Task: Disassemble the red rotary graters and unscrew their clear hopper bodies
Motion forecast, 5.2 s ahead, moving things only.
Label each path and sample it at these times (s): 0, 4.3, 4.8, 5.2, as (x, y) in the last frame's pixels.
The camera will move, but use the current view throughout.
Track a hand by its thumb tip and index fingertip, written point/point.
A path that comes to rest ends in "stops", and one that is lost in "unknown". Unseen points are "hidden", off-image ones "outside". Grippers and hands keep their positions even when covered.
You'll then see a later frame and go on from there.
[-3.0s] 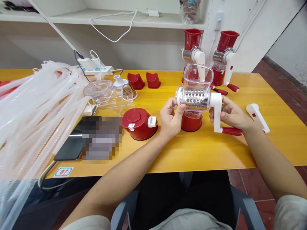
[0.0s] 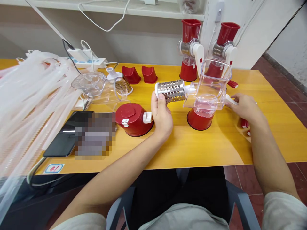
white crank handle with red grip: (235, 105) (237, 111) stops
perforated steel grater drum: (172, 91) (146, 80) stops
left hand: (160, 92)/(167, 93) (207, 126)/(200, 105) (210, 120)/(198, 100) (209, 120)/(197, 103)
right hand: (225, 102)/(229, 100) (279, 63)/(277, 30) (228, 93)/(208, 86) (213, 107)/(211, 84)

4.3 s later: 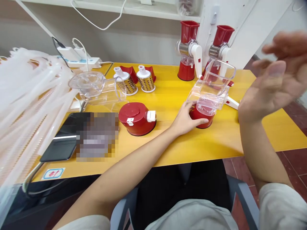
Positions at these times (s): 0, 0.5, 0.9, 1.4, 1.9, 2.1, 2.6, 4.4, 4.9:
clear plastic hopper body: (213, 87) (207, 84) (206, 85) (207, 84) (214, 73) (183, 60) (150, 84) (177, 87) (177, 91)
red grater suction base: (202, 116) (200, 114) (199, 114) (199, 114) (200, 115) (200, 112) stops
left hand: (208, 121)/(200, 103) (212, 116)/(198, 98) (210, 116)/(198, 101) (211, 118)/(199, 101) (212, 121)/(199, 103) (212, 118)/(198, 101) (209, 116)/(196, 99) stops
right hand: (274, 62)/(271, 35) (228, 90)/(208, 84) (217, 103)/(212, 82) (208, 107)/(216, 80) (216, 98)/(223, 72) (189, 89)/(193, 56) (161, 95)/(156, 78) (171, 93)/(162, 81) (157, 94)/(160, 78)

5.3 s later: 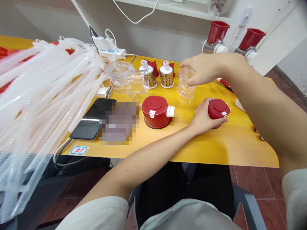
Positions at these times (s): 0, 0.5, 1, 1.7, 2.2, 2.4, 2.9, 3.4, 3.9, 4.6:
white crank handle with red grip: (241, 106) (241, 106) (241, 106) (241, 106) (241, 106) (241, 106) (241, 106) (257, 109) (263, 115) (272, 106)
clear plastic hopper body: (187, 83) (174, 83) (164, 83) stops
red grater suction base: (218, 112) (219, 112) (215, 111) (211, 106) (200, 111) (195, 113) (193, 115) stops
white crank handle with red grip: (222, 50) (222, 50) (222, 50) (222, 50) (222, 50) (222, 50) (222, 50) (222, 50) (222, 50) (223, 59)
left hand: (229, 120)/(216, 101) (228, 120)/(217, 101) (227, 118)/(215, 101) (222, 108)/(208, 92) (244, 136)/(243, 134) (258, 195)/(239, 174) (251, 159)/(233, 156) (245, 156)/(232, 156) stops
right hand: (180, 86)/(185, 74) (175, 86)/(179, 72) (168, 83)/(167, 59) (216, 117)/(210, 92) unknown

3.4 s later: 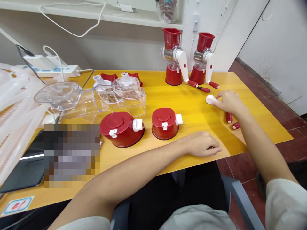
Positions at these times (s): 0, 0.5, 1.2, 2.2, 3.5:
white crank handle with red grip: (220, 105) (230, 107) (252, 118) stops
red food pusher: (172, 38) (172, 38) (172, 38) (210, 69) (284, 36)
white crank handle with red grip: (184, 67) (184, 67) (183, 63) (221, 102) (236, 113)
perforated steel grater drum: (169, 55) (169, 55) (169, 55) (203, 89) (217, 101)
clear plastic hopper body: (172, 52) (172, 52) (172, 52) (206, 84) (221, 93)
red grater suction base: (174, 75) (174, 75) (174, 75) (195, 107) (207, 121)
left hand: (221, 151)/(211, 153) (223, 151)/(209, 153) (223, 151)/(209, 153) (221, 135)/(220, 117) (217, 123)/(205, 107)
right hand: (212, 102)/(216, 99) (225, 105)/(230, 103) (180, 67)/(189, 53) (213, 102)/(217, 90) (302, 40)/(293, 25)

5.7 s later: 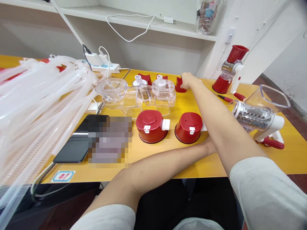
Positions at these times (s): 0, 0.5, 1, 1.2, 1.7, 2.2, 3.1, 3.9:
white crank handle with red grip: (270, 131) (270, 131) (270, 131) (269, 127) (261, 130) (265, 131) (250, 137) (250, 136)
perforated steel grater drum: (253, 117) (253, 117) (253, 117) (253, 117) (253, 117) (253, 117) (240, 111) (235, 106)
red grater suction base: hidden hidden (234, 132) (234, 129) (233, 129) (236, 129) (242, 131) (242, 131)
right hand: (176, 84)/(180, 80) (215, 18)/outside outside/(305, 74) (277, 110)/(264, 123) (270, 122)/(253, 127) (272, 130)/(257, 125) (243, 123)/(240, 121) (241, 124)/(242, 122)

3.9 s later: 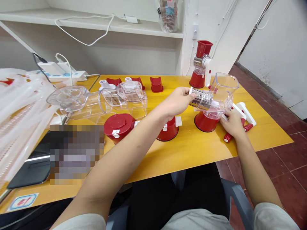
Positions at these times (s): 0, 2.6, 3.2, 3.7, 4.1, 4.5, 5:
white crank handle with red grip: (227, 124) (224, 134) stops
perforated steel grater drum: (201, 98) (156, 91) stops
clear plastic hopper body: (220, 95) (220, 95) (217, 97) (219, 97) (219, 97) (215, 100) (218, 75)
left hand: (196, 93)/(199, 98) outside (210, 129)/(200, 119) unknown
right hand: (216, 115)/(218, 112) (146, 81)/(148, 57) (223, 102)/(224, 73) (203, 101)/(223, 89) (204, 103)/(222, 90) (210, 111)/(215, 87) (217, 91)/(223, 67)

